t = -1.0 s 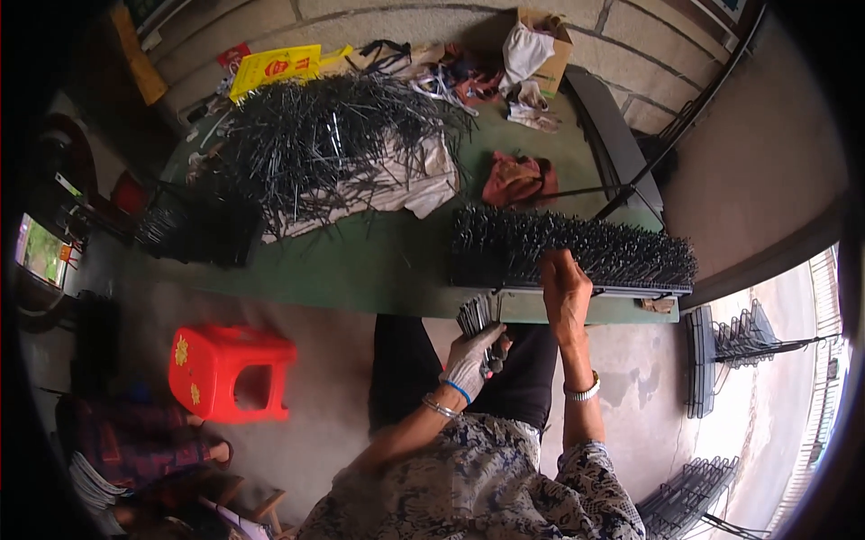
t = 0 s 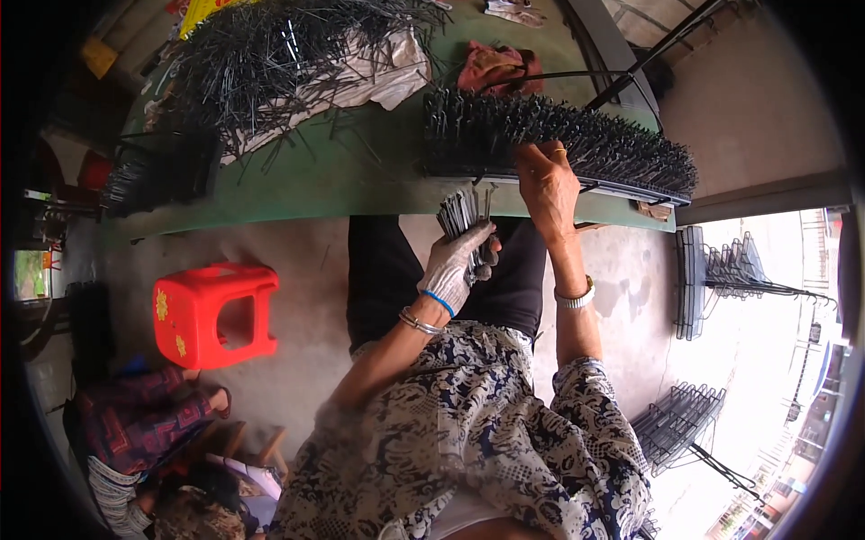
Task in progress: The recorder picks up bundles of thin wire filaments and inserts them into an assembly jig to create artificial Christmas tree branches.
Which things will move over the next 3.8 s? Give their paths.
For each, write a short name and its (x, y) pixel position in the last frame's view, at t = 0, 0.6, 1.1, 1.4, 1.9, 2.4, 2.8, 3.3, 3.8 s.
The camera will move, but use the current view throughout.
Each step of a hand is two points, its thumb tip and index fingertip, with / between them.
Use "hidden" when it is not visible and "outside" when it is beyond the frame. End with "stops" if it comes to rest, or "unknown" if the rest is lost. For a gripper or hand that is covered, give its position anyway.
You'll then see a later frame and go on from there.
bundle of thin metal wires: (464, 225) (446, 212) (422, 212) (424, 211) (419, 211) (424, 204) (416, 199) (398, 200) (403, 201)
left hand: (487, 225)/(491, 231) (468, 209)/(476, 212) (439, 209)/(450, 216) (443, 208)/(450, 222) (437, 205)/(448, 211) (445, 202)/(452, 208) (437, 193)/(443, 199) (413, 188)/(418, 192) (420, 197)/(430, 204)
right hand: (521, 158)/(520, 149) (491, 179)/(492, 179) (475, 112)/(472, 107) (468, 113)/(464, 113) (455, 122)/(455, 113) (450, 173)/(447, 175) (462, 151)/(460, 149) (484, 127)/(485, 125) (457, 133)/(457, 130)

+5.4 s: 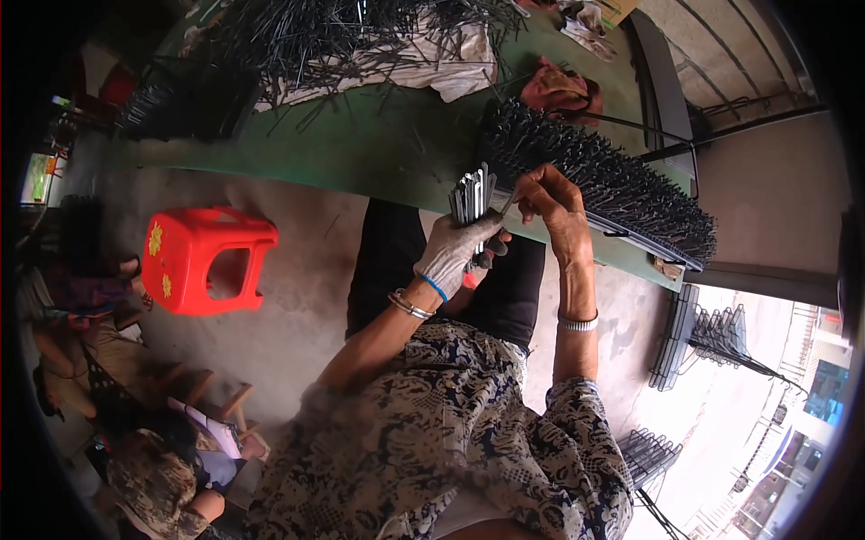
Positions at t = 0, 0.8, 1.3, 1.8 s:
left hand: (497, 216)/(497, 220) (479, 207)/(481, 214) (486, 216)/(488, 226) (490, 212)/(493, 223)
right hand: (522, 180)/(524, 189) (557, 153)/(555, 157) (540, 138)/(538, 137) (524, 148)/(524, 141)

